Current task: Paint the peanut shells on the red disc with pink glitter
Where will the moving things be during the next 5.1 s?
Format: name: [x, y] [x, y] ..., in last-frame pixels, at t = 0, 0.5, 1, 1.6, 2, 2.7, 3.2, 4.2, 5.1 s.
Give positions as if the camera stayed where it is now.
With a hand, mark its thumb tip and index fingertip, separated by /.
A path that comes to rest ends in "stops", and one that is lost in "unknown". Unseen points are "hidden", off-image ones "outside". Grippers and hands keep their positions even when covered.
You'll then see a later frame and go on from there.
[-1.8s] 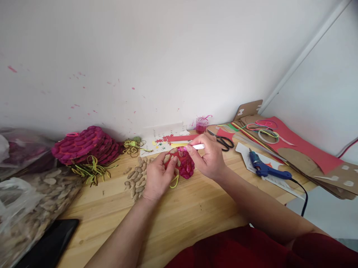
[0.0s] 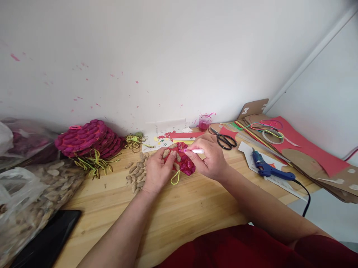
white-handled glitter brush: [194, 151] [193, 154] [192, 156] [196, 149] [197, 148] [203, 142] [202, 142] [200, 147] [204, 140]
right hand: [187, 152]/[191, 153] [185, 154]/[189, 157] [185, 155]/[189, 158] [191, 149]/[194, 150] [191, 148]/[194, 150] [197, 141]/[200, 143] [197, 142]/[199, 143] [195, 145]/[198, 147] [199, 139]/[202, 141]

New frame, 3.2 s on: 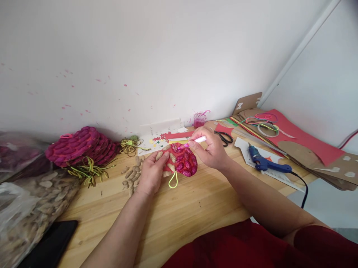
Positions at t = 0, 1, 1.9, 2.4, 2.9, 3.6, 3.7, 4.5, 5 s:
red disc with peanut shells and yellow loop: [180, 160] [180, 161] [181, 162] [184, 165] [185, 168] [180, 175] [179, 174] [179, 176] [181, 180]
white-handled glitter brush: [195, 141] [193, 146] [197, 139] [201, 137] [202, 138] [198, 141] [200, 141] [197, 146] [197, 150]
left hand: [172, 152]/[170, 152] [173, 152]/[172, 152] [176, 154]/[172, 153] [178, 157]/[173, 156] [181, 160]/[177, 157] [176, 166]/[170, 161] [175, 166]/[169, 160] [175, 166]/[170, 162] [179, 169]/[172, 162]
right hand: [190, 142]/[193, 143] [188, 146]/[191, 147] [193, 139]/[195, 140] [198, 134]/[200, 136] [195, 139]/[199, 138] [192, 141]/[196, 140] [195, 140]/[197, 140] [191, 146]/[194, 145] [190, 153]/[193, 149]

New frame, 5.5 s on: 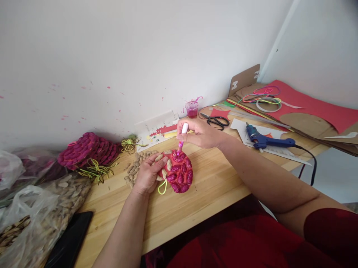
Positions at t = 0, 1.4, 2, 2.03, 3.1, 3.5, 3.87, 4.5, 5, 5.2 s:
red disc with peanut shells and yellow loop: [175, 170] [177, 170] [176, 170] [177, 170] [176, 171] [176, 171] [175, 167] [171, 161] stops
white-handled glitter brush: [182, 137] [185, 136] [185, 134] [184, 134] [185, 133] [185, 130] [187, 129] [184, 127] stops
left hand: [170, 160]/[167, 154] [170, 158]/[167, 155] [170, 160]/[165, 155] [169, 160]/[165, 155] [170, 161]/[165, 155] [170, 161]/[165, 155] [168, 159]/[164, 154] [164, 156]/[160, 152] stops
right hand: [176, 139]/[181, 137] [177, 137]/[183, 135] [177, 135]/[182, 132] [177, 134]/[182, 131] [176, 133]/[183, 130] [177, 131]/[184, 128] [177, 130]/[184, 127] stops

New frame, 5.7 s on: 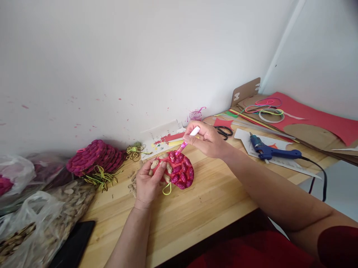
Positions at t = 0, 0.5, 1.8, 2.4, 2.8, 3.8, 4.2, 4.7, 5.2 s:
white-handled glitter brush: [189, 138] [184, 143] [183, 144] [181, 147] [183, 143] [180, 151] [180, 150] [181, 149] [179, 151]
right hand: [181, 139]/[187, 139] [178, 143]/[184, 144] [178, 144]/[182, 146] [175, 149]/[180, 149] [177, 143]/[182, 145] [173, 152]/[178, 153] stops

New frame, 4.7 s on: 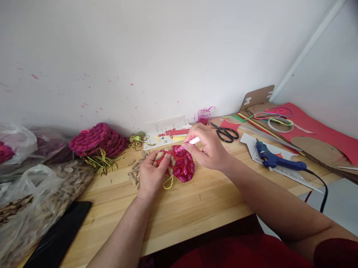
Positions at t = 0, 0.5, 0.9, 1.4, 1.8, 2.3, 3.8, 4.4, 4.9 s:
white-handled glitter brush: [190, 143] [188, 145] [189, 145] [188, 146] [189, 142] [194, 137] [194, 137] [198, 133] [197, 134]
right hand: [183, 144]/[186, 146] [182, 145]/[185, 146] [183, 145]/[188, 146] [183, 146]/[188, 148] [185, 142]/[190, 143] [190, 134]/[193, 136] [190, 136]/[193, 138] [194, 131]/[197, 133] [193, 130]/[197, 133]

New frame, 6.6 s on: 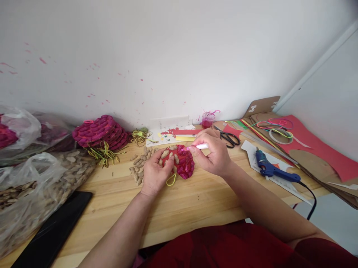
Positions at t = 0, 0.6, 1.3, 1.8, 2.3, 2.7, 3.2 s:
white-handled glitter brush: [195, 147] [193, 149] [193, 149] [193, 148] [194, 148] [205, 132] [218, 108]
left hand: [173, 156]/[171, 150] [174, 157]/[172, 150] [175, 156]/[172, 150] [175, 156]/[173, 150] [175, 156]/[173, 150] [177, 154]/[175, 152] [181, 158]/[174, 154]
right hand: [190, 147]/[194, 149] [188, 147]/[193, 150] [187, 149]/[191, 151] [189, 147]/[192, 149] [189, 147]/[193, 150] [204, 130]/[206, 132] [215, 105]/[218, 109]

